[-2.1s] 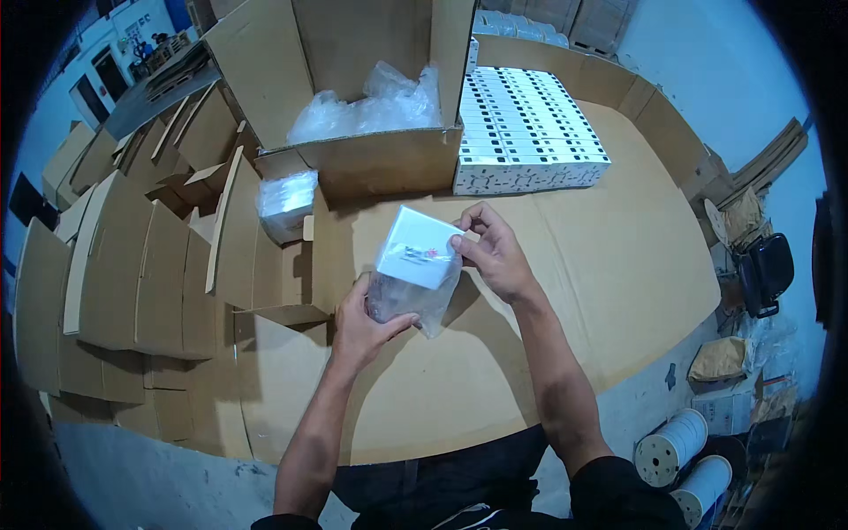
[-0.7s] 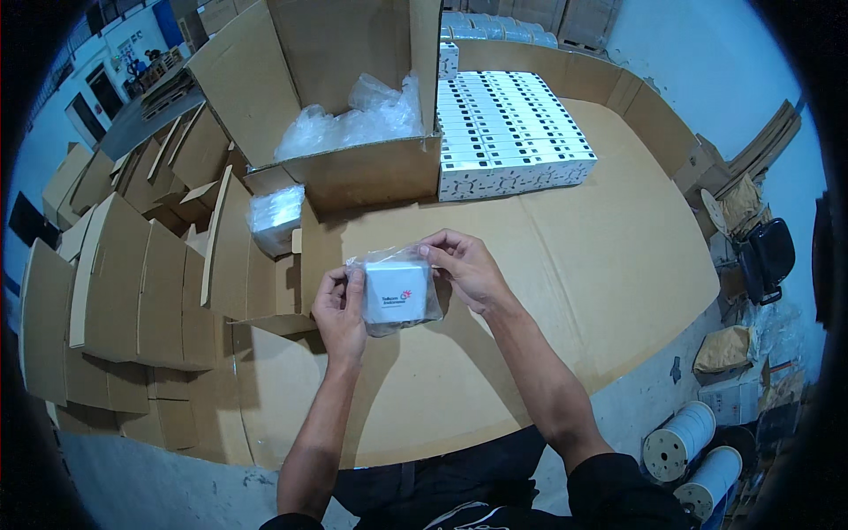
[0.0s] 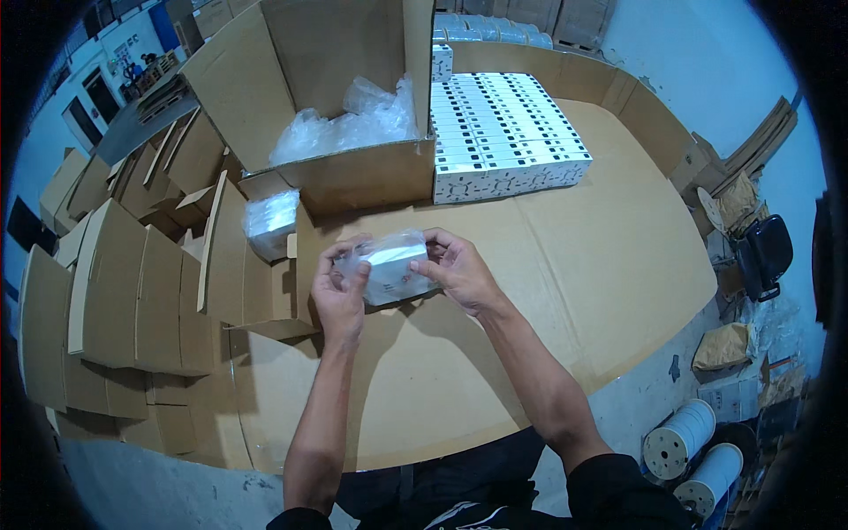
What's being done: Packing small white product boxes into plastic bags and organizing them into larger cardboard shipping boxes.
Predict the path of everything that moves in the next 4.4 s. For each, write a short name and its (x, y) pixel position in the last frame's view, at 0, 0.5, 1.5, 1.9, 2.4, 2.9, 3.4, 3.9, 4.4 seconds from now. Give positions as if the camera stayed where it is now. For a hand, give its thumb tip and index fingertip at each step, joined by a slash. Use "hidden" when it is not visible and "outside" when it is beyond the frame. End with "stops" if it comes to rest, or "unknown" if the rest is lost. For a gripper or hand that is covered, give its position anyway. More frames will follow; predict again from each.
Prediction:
small white product box with logo: (395, 274) (398, 276) (395, 280) (395, 279) (407, 275) (401, 280) (328, 200) (281, 217) (269, 238)
clear plastic bag: (390, 266) (393, 270) (392, 274) (391, 275) (404, 275) (401, 280) (327, 198) (278, 216) (267, 237)
left hand: (355, 260)/(352, 250) (370, 264)/(371, 255) (365, 260)/(356, 272) (363, 261)/(347, 266) (391, 282)/(388, 267) (402, 286)/(384, 254) (397, 340)/(391, 318) (400, 331)/(393, 314) (401, 331)/(395, 314)
right hand: (408, 267)/(405, 244) (417, 252)/(405, 241) (425, 250)/(424, 245) (412, 273)/(406, 256) (420, 272)/(414, 254) (430, 273)/(422, 256) (383, 203)/(375, 181) (325, 207)/(318, 192) (303, 220)/(294, 208)

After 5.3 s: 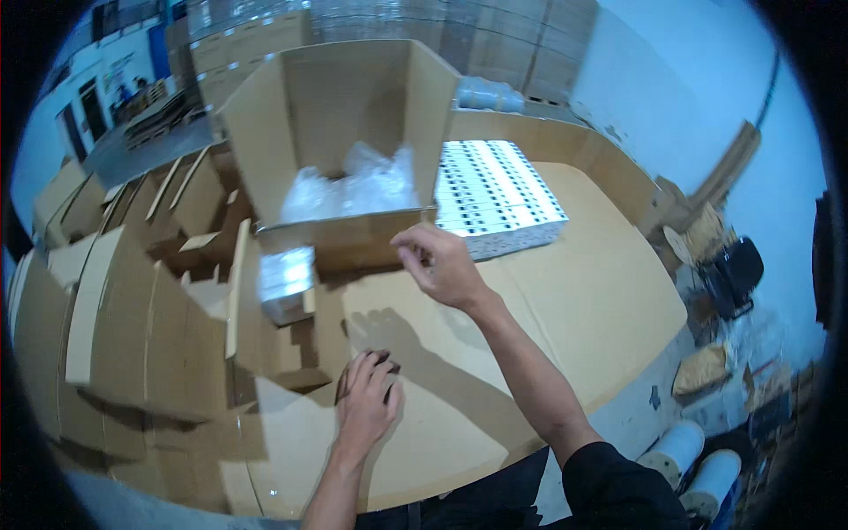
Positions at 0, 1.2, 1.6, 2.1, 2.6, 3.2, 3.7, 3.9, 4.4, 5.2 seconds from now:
small white product box with logo: hidden (431, 140) (487, 195) (406, 312) stops
clear plastic bag: hidden hidden hidden hidden hidden hidden hidden hidden (362, 154) (408, 352)
left hand: (394, 388)/(392, 369) (379, 365)/(376, 349) (381, 328)/(370, 308) (365, 309)/(375, 305) (380, 327)/(365, 295) (372, 318)/(351, 294) (351, 141)/(348, 136) (360, 155)/(367, 145) (349, 142)/(350, 137) (387, 354)/(377, 338)
right hand: (405, 254)/(397, 239) (438, 146)/(443, 132) (487, 202)/(496, 188) (419, 321)/(419, 301) (422, 319)/(428, 288) (441, 323)/(434, 288) (438, 329)/(436, 302) (437, 328)/(436, 303) (432, 328)/(433, 306) (442, 341)/(438, 325)

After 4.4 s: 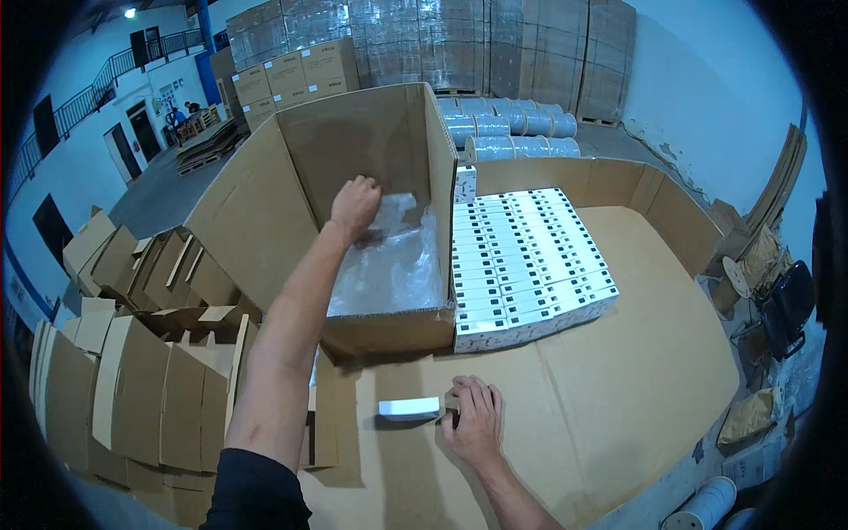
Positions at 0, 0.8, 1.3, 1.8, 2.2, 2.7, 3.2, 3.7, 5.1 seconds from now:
clear plastic bag: (388, 215) (415, 449) (420, 465) (424, 467) (413, 468) (416, 471) (417, 460) (419, 462) (425, 473)
left hand: (373, 201)/(374, 196) (392, 451)/(385, 433) (410, 457)/(397, 437) (400, 446)/(399, 443) (381, 440)/(382, 435) (385, 440)/(385, 435) (380, 437)/(381, 433) (392, 441)/(393, 438) (377, 442)/(388, 443)
right hand: (451, 416)/(454, 394) (456, 437)/(454, 419) (426, 456)/(428, 446) (424, 454)/(429, 449) (429, 459)/(432, 443) (445, 450)/(444, 447) (436, 439)/(439, 440) (448, 439)/(451, 444) (447, 459)/(439, 449)

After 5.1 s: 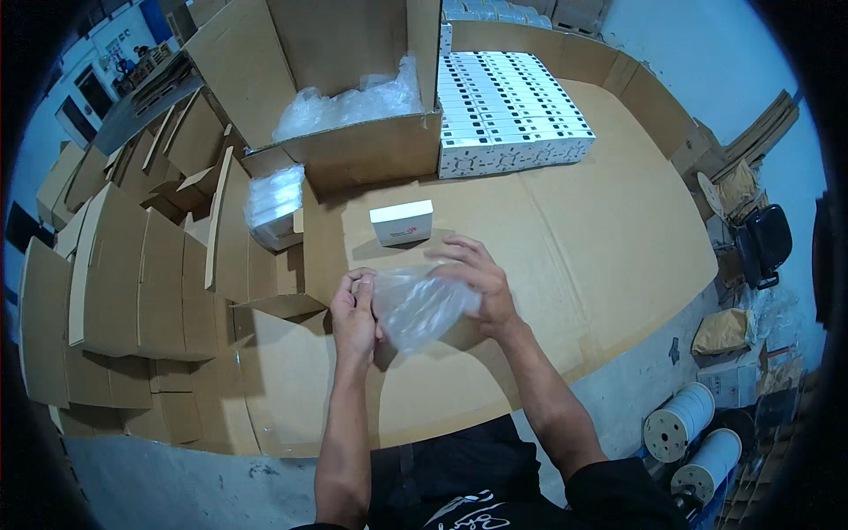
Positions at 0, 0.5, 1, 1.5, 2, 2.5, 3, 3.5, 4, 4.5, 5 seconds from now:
small white product box with logo: (401, 223) (401, 223) (401, 223) (401, 223) (401, 223) (401, 223) (401, 223) (401, 223) (401, 223) (397, 226) (434, 173)
clear plastic bag: (419, 306) (412, 290) (421, 297) (419, 290) (408, 290) (413, 293) (408, 283) (413, 284) (409, 274) (400, 271) (400, 270)
left hand: (364, 277)/(376, 280) (406, 291)/(398, 285) (418, 301)/(403, 288) (424, 308)/(398, 282) (422, 305)/(397, 282) (425, 305)/(396, 279) (422, 316)/(399, 284) (425, 311)/(402, 286) (419, 309)/(397, 282) stops
right hand: (440, 282)/(431, 269) (430, 274)/(428, 282) (451, 266)/(456, 248) (441, 277)/(438, 267) (415, 279)/(415, 266) (404, 275)/(409, 264) (408, 276)/(379, 228) (400, 264)/(396, 247) (413, 243)/(398, 216) (425, 231)/(412, 205) (459, 191)/(470, 180)

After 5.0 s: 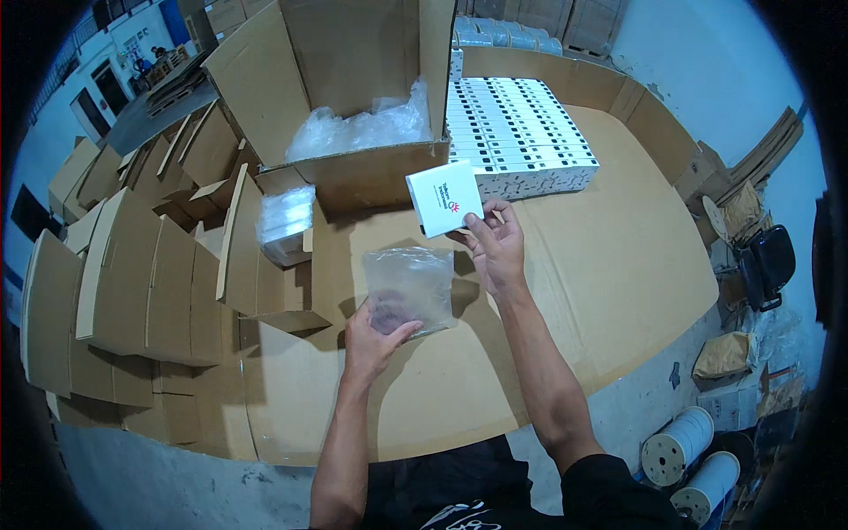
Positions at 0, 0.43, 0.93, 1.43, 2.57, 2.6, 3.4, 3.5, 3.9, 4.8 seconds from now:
small white product box with logo: (445, 199) (430, 219) (423, 249) (428, 257) (403, 267) (404, 267) (404, 267) (412, 268) stops
clear plastic bag: (408, 290) (405, 292) (412, 300) (419, 299) (406, 279) (407, 279) (398, 258) (404, 259) (404, 267) (409, 269)
left hand: (419, 325)/(400, 298) (417, 323)/(397, 298) (417, 322)/(399, 304) (417, 316)/(401, 299) (370, 255)/(371, 246) (371, 254)/(372, 244) (361, 249)/(367, 231) (392, 259)/(385, 238) (399, 265)/(395, 257) (376, 257)/(357, 251)
right hand: (468, 217)/(479, 207) (461, 227)/(471, 217) (454, 245)/(462, 233) (452, 247)/(460, 234) (434, 247)/(434, 248) (435, 246)/(435, 246) (427, 267)/(425, 231) (428, 268)/(426, 232) (435, 256)/(431, 251) (433, 263)/(427, 251)

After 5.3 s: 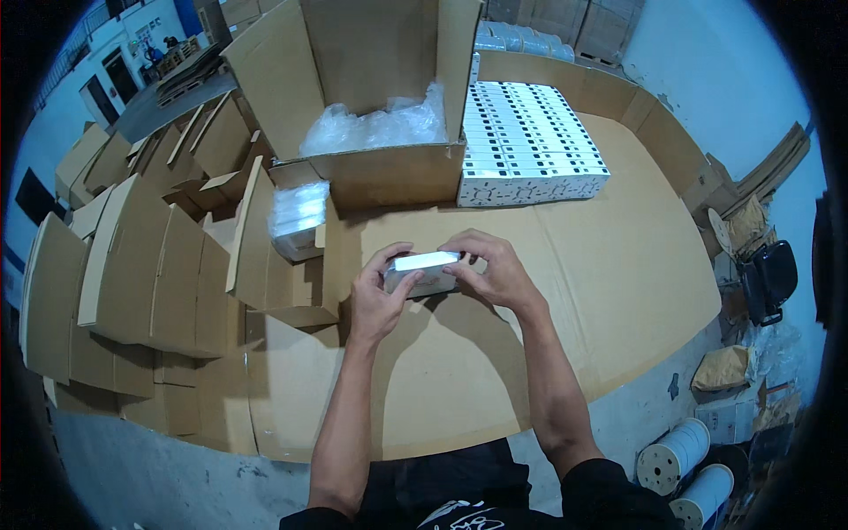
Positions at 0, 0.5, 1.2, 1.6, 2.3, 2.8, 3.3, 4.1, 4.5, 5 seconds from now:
small white product box with logo: (423, 273) (414, 220) (297, 232) (298, 247) stops
clear plastic bag: (423, 273) (411, 219) (293, 233) (298, 245) stops
small white product box with logo: (476, 68) (476, 68) (476, 68) (476, 68) (476, 68) (476, 68) (458, 70) (474, 70) (523, 152) (416, 249)
left hand: (420, 274)/(410, 249) (404, 357)/(391, 323) (397, 370)/(390, 347) (398, 369)/(390, 347) (392, 370)/(387, 347) (420, 313)/(411, 280) (450, 292)/(446, 263) (452, 293)/(448, 264) (435, 264)/(425, 237) (387, 248)/(392, 238)
right hand: (451, 269)/(445, 251) (448, 229)/(443, 215) (340, 228)/(332, 209) (331, 234)/(326, 218) (317, 257)/(311, 232) (482, 155)/(486, 129) (461, 91)/(471, 59) (489, 82)/(492, 68) (525, 165)/(534, 149) (437, 265)/(438, 243)

